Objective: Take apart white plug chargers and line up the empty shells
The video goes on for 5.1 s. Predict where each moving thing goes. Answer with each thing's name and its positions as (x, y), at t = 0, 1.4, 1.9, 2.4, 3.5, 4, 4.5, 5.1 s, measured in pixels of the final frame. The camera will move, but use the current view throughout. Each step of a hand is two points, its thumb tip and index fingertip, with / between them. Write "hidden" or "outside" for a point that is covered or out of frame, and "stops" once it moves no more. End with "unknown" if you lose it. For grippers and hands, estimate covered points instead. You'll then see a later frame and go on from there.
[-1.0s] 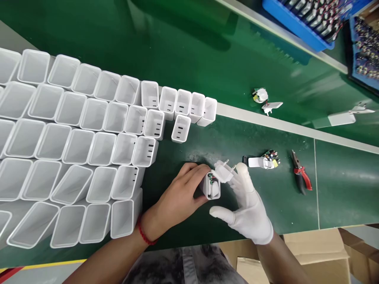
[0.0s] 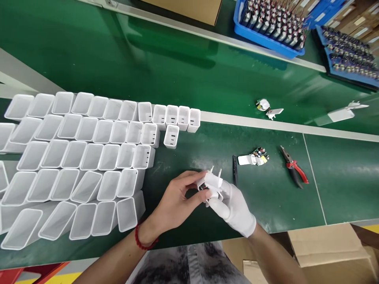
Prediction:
white charger shell: (211, 193) (237, 171) (234, 144) (231, 89) (277, 112) stops
circuit board with white plug cap: (213, 185) (239, 163) (232, 134) (232, 77) (285, 103) stops
white charger shell: (171, 136) (171, 136) (171, 136) (171, 136) (171, 136) (171, 134) (199, 182) (201, 184)
circuit board with white plug cap: (266, 107) (266, 107) (300, 112) (304, 111) (249, 215) (255, 195) (254, 199) (204, 189)
left hand: (211, 191)/(211, 174) (226, 167)/(224, 158) (225, 138)/(222, 135) (227, 80)/(224, 83) (247, 223)/(238, 184) (167, 148)/(167, 144) (201, 198)/(205, 187) (200, 194)/(201, 170)
right hand: (206, 198)/(198, 181) (243, 178)/(223, 159) (292, 113)/(301, 113) (314, 106)/(311, 104) (253, 215)/(243, 176) (269, 185)/(248, 161) (261, 205)/(270, 160) (212, 198)/(231, 161)

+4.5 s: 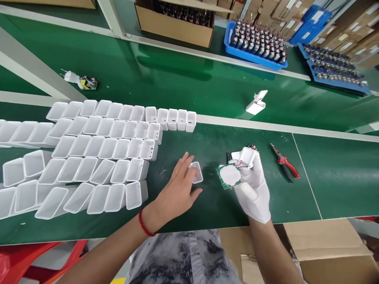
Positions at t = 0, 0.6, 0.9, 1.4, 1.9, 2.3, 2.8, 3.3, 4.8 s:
white charger shell: (195, 173) (196, 173) (195, 173) (194, 173) (196, 171) (196, 180) (195, 182) (200, 178) (223, 163)
circuit board with white plug cap: (233, 172) (195, 163) (189, 159) (186, 158) (193, 161) (191, 170) (191, 178) (197, 177) (223, 143)
left hand: (197, 186)/(201, 176) (196, 182)/(197, 161) (195, 181)/(197, 162) (195, 182)/(197, 162) (197, 179)/(196, 160) (195, 182)/(198, 166) (194, 185)/(199, 169) (195, 184)/(202, 168) (196, 161)/(197, 155)
right hand: (243, 182)/(253, 150) (205, 183)/(219, 149) (202, 183)/(210, 153) (202, 182)/(204, 154) (200, 181)/(209, 157) (201, 187)/(198, 163) (198, 190)/(195, 171) (196, 185)/(193, 168) (227, 154)/(215, 150)

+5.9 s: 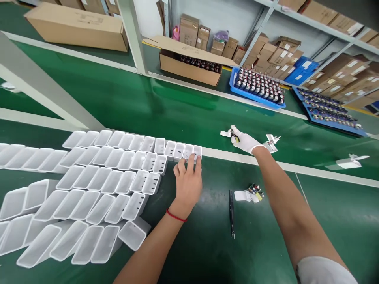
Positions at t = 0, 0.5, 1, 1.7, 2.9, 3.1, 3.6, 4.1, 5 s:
white charger shell: (198, 153) (200, 202) (200, 213) stops
circuit board with white plug cap: (233, 137) (241, 167) (207, 213) (203, 211) (202, 213) (198, 213) (198, 208) (199, 208) (201, 208)
left hand: (194, 170)/(198, 158) (201, 215)/(202, 207) (198, 223)/(199, 196) (195, 222)/(199, 197) (196, 225)/(201, 199) (195, 224)/(201, 199) (197, 225)/(201, 199) (197, 224)/(200, 198) (198, 223)/(201, 199)
right hand: (234, 143)/(231, 126) (247, 174)/(250, 144) (206, 229)/(230, 188) (204, 229)/(222, 192) (215, 215)/(233, 185) (211, 214)/(229, 185) (210, 224)/(225, 185) (210, 219)/(212, 184) (204, 221)/(219, 184)

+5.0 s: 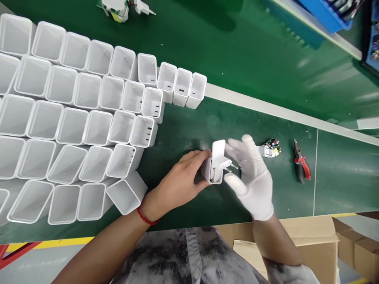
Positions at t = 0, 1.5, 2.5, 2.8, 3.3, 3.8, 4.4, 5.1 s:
white charger shell: (213, 171) (230, 195) (318, 199) hidden (340, 83) outside stops
circuit board with white plug cap: (218, 165) (217, 191) hidden hidden outside outside stops
white charger shell: (197, 90) (197, 90) (197, 90) (197, 90) (197, 90) (198, 81) (215, 175) (203, 174)
circuit board with white plug cap: (123, 9) (123, 9) (123, 9) (123, 9) (123, 9) (123, 9) (185, 114) (225, 182)
left hand: (208, 177)/(214, 154) (215, 191)/(218, 168) (237, 196)/(227, 153) (212, 163)/(211, 142) (212, 171)/(209, 150) (194, 94)/(205, 78) (208, 182)/(227, 161) (206, 185)/(206, 163)
right hand: (221, 180)/(246, 137) (221, 196)/(213, 154) (268, 173)/(250, 144) (290, 148)/(263, 129) (292, 97)/(299, 86) (274, 74)/(281, 52) unknown

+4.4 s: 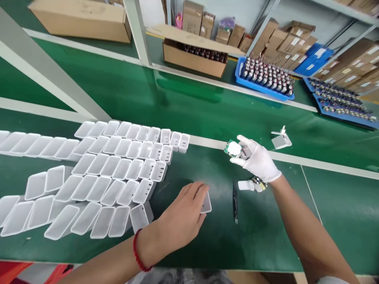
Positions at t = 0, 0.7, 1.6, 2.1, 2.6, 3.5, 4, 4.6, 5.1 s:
white charger shell: (205, 202) (199, 205) (201, 212) (200, 201) (199, 202) (199, 203) (205, 204) (214, 215) (208, 217)
circuit board with white plug cap: (212, 153) (202, 214) (201, 212) (200, 203) (195, 196) (193, 195) (201, 195) (212, 209) (211, 220)
left hand: (200, 209)/(212, 191) (201, 215)/(200, 194) (205, 222)/(198, 197) (196, 209)/(201, 188) (194, 207)/(201, 190) (195, 209)/(202, 189) (201, 210)/(202, 190) (210, 216)/(211, 197) (209, 227)/(210, 208)

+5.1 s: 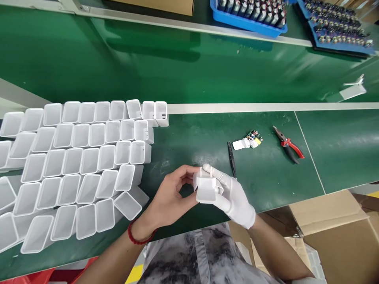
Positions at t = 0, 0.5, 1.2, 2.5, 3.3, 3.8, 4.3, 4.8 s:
white charger shell: (204, 185) (203, 183) (207, 183) (235, 189) (210, 188) (207, 188) (207, 186) (205, 185)
circuit board with white plug cap: (207, 188) (204, 182) (196, 179) (244, 166) (223, 178) (202, 179) (201, 177) (200, 176)
left hand: (207, 194)/(205, 175) (206, 191)/(203, 174) (204, 185)/(202, 159) (210, 176)/(213, 167) (210, 194)/(217, 170) (211, 196)/(208, 167) stops
right hand: (207, 195)/(202, 165) (205, 192)/(200, 170) (209, 179)/(197, 171) (238, 168)/(214, 161) (215, 190)/(210, 154) (215, 195)/(209, 157) (215, 191)/(209, 156) (216, 191)/(208, 157)

